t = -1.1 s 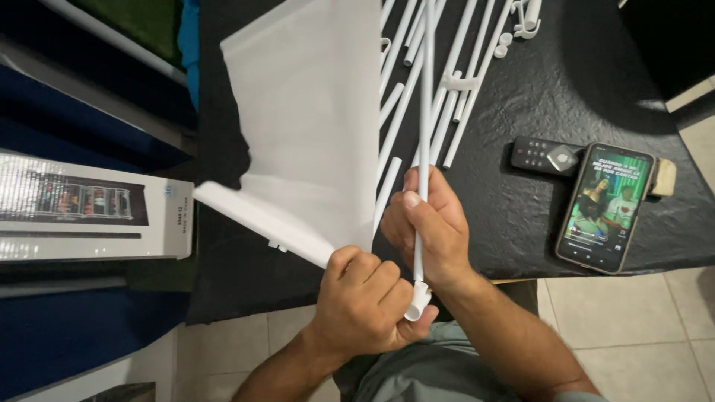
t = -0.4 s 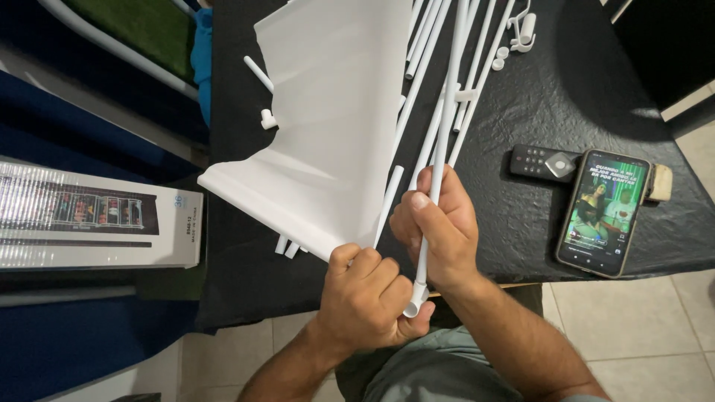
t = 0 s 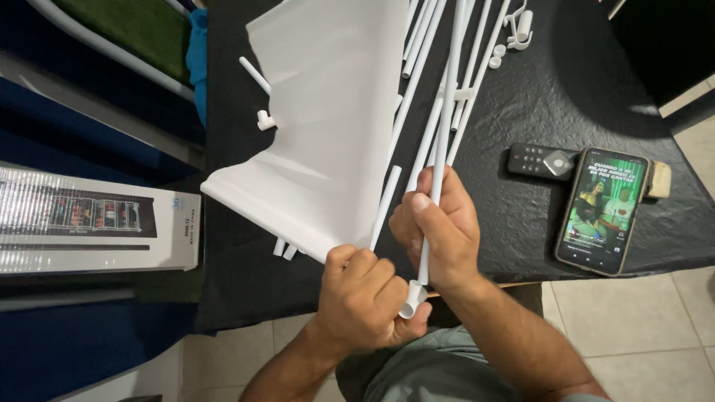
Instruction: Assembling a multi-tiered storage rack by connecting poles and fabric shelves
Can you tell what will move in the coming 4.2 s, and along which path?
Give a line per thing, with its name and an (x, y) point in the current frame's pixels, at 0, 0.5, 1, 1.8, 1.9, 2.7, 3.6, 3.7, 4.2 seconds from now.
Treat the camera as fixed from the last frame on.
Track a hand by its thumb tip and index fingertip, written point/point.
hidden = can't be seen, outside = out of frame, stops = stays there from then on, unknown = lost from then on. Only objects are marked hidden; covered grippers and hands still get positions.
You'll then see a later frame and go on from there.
white fabric shelf with side poles: (330, 128) (337, 126) (321, 100) (318, 75) (341, 69) outside (330, 20) (334, 28) (369, 40)
long white cross pole: (447, 117) (460, 119) (488, 109) (380, 230) (393, 236) (400, 191) (386, 208) (386, 217) (399, 200)
left hand: (428, 307)/(387, 303) (429, 302)/(391, 296) (410, 296)/(376, 275) (214, 258)/(220, 266) (218, 241)/(228, 250) (218, 188)/(240, 221) (188, 210)/(212, 192) (182, 208)/(213, 212) (230, 204)/(227, 188)
right hand: (418, 196)/(422, 197) (422, 196)/(429, 201) (426, 199)/(423, 198) outside outside (581, 108)/(570, 126) (564, 133)/(567, 66) (601, 109)/(550, 99) (543, 146)/(576, 129)

